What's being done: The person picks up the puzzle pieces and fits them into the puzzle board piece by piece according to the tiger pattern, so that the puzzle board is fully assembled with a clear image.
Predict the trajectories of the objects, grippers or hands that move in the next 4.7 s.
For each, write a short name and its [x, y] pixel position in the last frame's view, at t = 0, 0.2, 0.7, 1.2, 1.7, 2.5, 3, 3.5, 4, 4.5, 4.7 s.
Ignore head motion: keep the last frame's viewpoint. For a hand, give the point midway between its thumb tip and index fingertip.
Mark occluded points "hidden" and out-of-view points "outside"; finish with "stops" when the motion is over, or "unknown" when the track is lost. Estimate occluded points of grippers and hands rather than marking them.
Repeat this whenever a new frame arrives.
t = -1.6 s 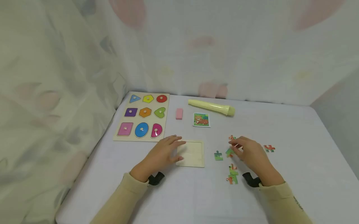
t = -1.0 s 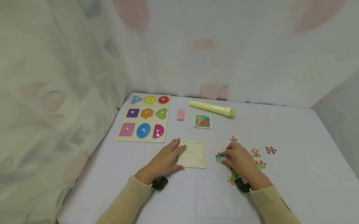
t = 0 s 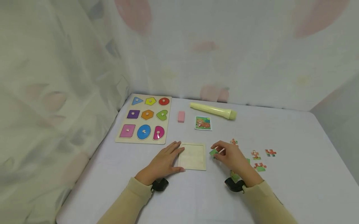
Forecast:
green and blue corner puzzle piece: [213, 153] [208, 156] [201, 158] [198, 155] [199, 150] stops
green edge puzzle piece with orange tab: [232, 156] [232, 156] [232, 156] [232, 156] [232, 156] [231, 157] [230, 157] [232, 158] [217, 156] [201, 151] [197, 150]
right hand: [210, 155] [204, 156] [199, 162] [196, 164] [196, 160] [218, 156] [228, 159] [227, 161] [218, 159] [202, 152] [197, 149]

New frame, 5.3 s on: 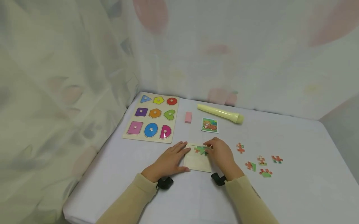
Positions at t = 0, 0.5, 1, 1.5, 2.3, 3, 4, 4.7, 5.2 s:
orange tiger center puzzle piece: [240, 148] [240, 148] [240, 148] [240, 148] [240, 148] [240, 148] [227, 153] [206, 157] [199, 157]
right hand: [201, 150] [203, 157] [202, 155] [201, 154] [215, 150] [236, 149] [224, 152] [205, 156] [197, 156]

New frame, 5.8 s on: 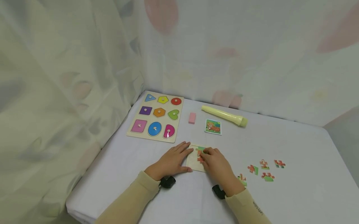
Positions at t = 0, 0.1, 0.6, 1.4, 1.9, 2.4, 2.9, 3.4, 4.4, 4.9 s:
orange and green corner puzzle piece: [254, 169] [254, 169] [254, 169] [254, 170] [254, 171] [246, 169] [223, 166] [209, 166] stops
right hand: [198, 158] [198, 158] [199, 157] [238, 165] [248, 171] [239, 171] [221, 165] [206, 165] [217, 176] [236, 185]

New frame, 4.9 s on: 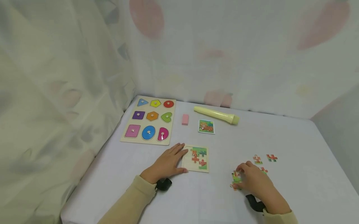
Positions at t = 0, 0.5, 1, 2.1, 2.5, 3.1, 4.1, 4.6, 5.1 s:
yellow-green corner puzzle piece: [236, 176] [236, 178] [227, 174] [189, 162] stops
green corner puzzle piece with tiger ear: [234, 186] [234, 186] [234, 186] [234, 186] [234, 186] [234, 186] [234, 182] [216, 170] [204, 156]
right hand: [231, 181] [233, 182] [223, 174] [186, 161] [185, 166] [190, 167] [226, 185] [213, 170] [200, 156]

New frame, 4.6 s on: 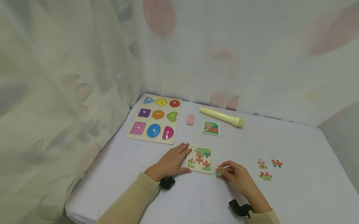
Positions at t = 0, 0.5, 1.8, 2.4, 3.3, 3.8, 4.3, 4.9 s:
green corner puzzle piece with tiger ear: [220, 172] [208, 157] [193, 151] stops
tiger face edge puzzle piece: [262, 164] [262, 164] [262, 164] [262, 164] [262, 164] [259, 163] [256, 162] [227, 159]
right hand: [217, 171] [204, 157] [193, 153] [193, 156] [200, 157] [238, 160] [252, 163] [227, 162]

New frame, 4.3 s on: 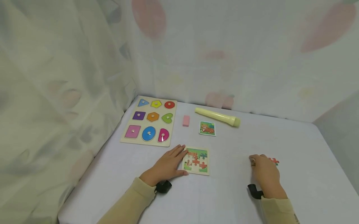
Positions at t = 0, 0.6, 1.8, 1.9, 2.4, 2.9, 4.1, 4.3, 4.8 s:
tiger face edge puzzle piece: [254, 162] [224, 160] [188, 160] stops
tiger legs and grass puzzle piece: [263, 175] [263, 175] [263, 175] [263, 175] [263, 175] [263, 175] [244, 167] [233, 166] [209, 166]
right hand: [249, 162] [224, 162] [187, 163] [186, 164] [187, 165] [217, 164] [239, 168] [230, 166] [207, 166]

